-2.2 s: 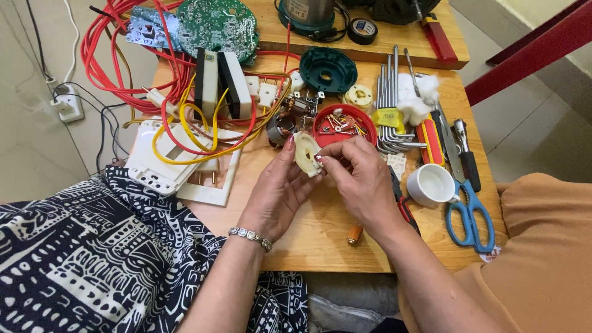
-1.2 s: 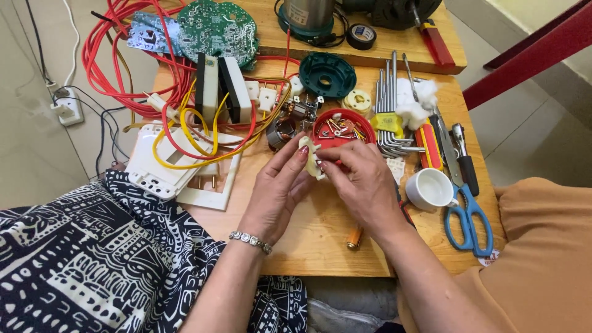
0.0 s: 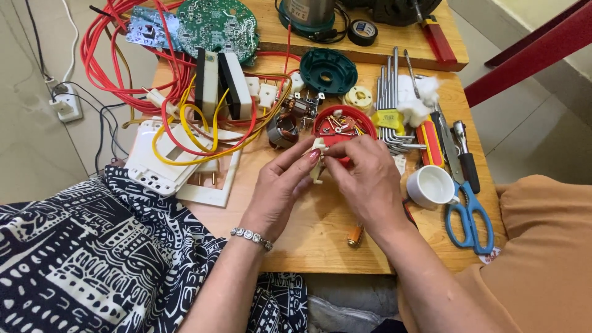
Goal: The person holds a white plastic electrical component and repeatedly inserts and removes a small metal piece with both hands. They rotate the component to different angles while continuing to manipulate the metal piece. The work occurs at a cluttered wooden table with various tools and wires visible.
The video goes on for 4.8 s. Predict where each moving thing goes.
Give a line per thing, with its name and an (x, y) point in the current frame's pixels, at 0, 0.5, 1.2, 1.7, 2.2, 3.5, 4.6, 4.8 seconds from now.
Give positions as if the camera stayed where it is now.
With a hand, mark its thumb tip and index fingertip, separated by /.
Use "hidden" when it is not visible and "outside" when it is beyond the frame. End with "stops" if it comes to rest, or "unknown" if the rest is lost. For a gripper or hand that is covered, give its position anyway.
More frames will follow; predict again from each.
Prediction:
small whitish wad-like piece: (322, 155) (311, 172) (320, 167) (327, 155) (323, 159) stops
left hand: (320, 157)/(314, 138) (315, 154)/(306, 137) (320, 157)/(312, 135) (312, 157)/(310, 146) (309, 150)/(314, 147) (321, 162)/(309, 134) (322, 160)/(317, 150) (317, 154)/(310, 143)
right hand: (325, 161)/(326, 155) (315, 173)/(314, 168) (324, 171)/(326, 171) (330, 163)/(337, 164) (326, 166)/(335, 165) (328, 163)/(331, 161) (328, 167)/(335, 163) (328, 169)/(335, 165)

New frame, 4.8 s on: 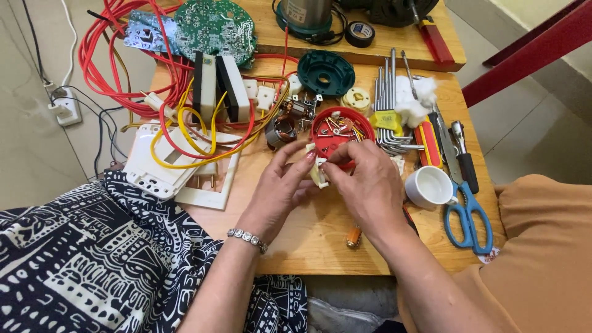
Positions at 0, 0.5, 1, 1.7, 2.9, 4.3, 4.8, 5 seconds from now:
left hand: (314, 154)/(308, 143) (302, 147)/(316, 165) (300, 144)/(310, 148) (335, 175)/(306, 135) (335, 189)/(321, 145) (315, 157)/(309, 147) (323, 160)/(321, 155) (323, 161)/(315, 147)

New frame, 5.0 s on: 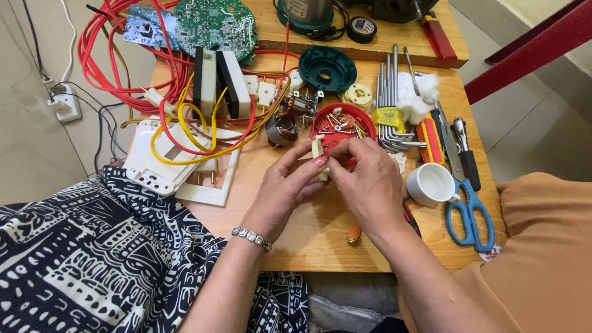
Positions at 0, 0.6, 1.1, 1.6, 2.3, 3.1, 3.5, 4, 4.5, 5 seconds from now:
round cream plastic component: (319, 158) (319, 167) (316, 167) (319, 172) (322, 165) (322, 155) (303, 148) (306, 151) (311, 151) (313, 153)
small whitish wad-like piece: (327, 156) (323, 154) (322, 161) (328, 157) (328, 155) (330, 161) (331, 147) (317, 154) (314, 160) (318, 167)
left hand: (325, 158)/(318, 144) (313, 147)/(326, 159) (312, 149)/(321, 159) (316, 150)/(324, 166) (319, 153)/(325, 159) (327, 165)/(316, 139) (281, 138)/(310, 145) (289, 139)/(314, 150) (308, 149)/(313, 144) (312, 154)/(310, 142)
right hand: (328, 163)/(331, 160) (326, 157)/(334, 157) (326, 164)/(333, 164) (331, 162)/(337, 160) (330, 161)/(338, 159) (333, 166)/(336, 157) (335, 149)/(334, 138) (323, 159)/(320, 149) (319, 161)/(315, 147) (323, 169)/(325, 161)

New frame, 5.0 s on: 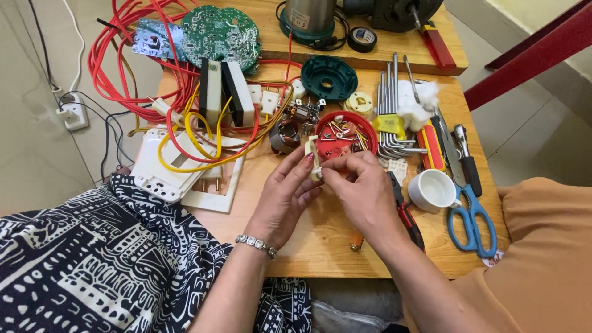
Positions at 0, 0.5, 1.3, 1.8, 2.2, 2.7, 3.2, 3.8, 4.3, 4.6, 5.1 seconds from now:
round cream plastic component: (313, 158) (324, 163) (309, 155) (324, 164) (313, 159) (311, 156) (327, 167) (320, 161) (313, 159) (324, 164) (314, 159)
small whitish wad-like piece: (318, 172) (328, 156) (314, 168) (328, 156) (322, 168) (323, 168) (331, 160) (326, 165) (321, 169) (327, 161) (323, 167)
left hand: (312, 159)/(310, 148) (324, 167)/(320, 150) (309, 156)/(308, 144) (327, 170)/(320, 151) (316, 160)/(310, 149) (311, 155)/(307, 147) (330, 173)/(323, 153) (320, 167)/(315, 151) (313, 159)/(309, 148) (326, 169)/(318, 152) (315, 162)/(308, 150)
right hand: (323, 174)/(325, 166) (330, 160)/(329, 151) (317, 172)/(316, 162) (330, 160)/(331, 154) (324, 169)/(323, 159) (326, 171)/(325, 161) (330, 163)/(332, 152) (330, 166)/(332, 158) (323, 173)/(322, 162) (328, 163)/(329, 155) (323, 172)/(324, 162)

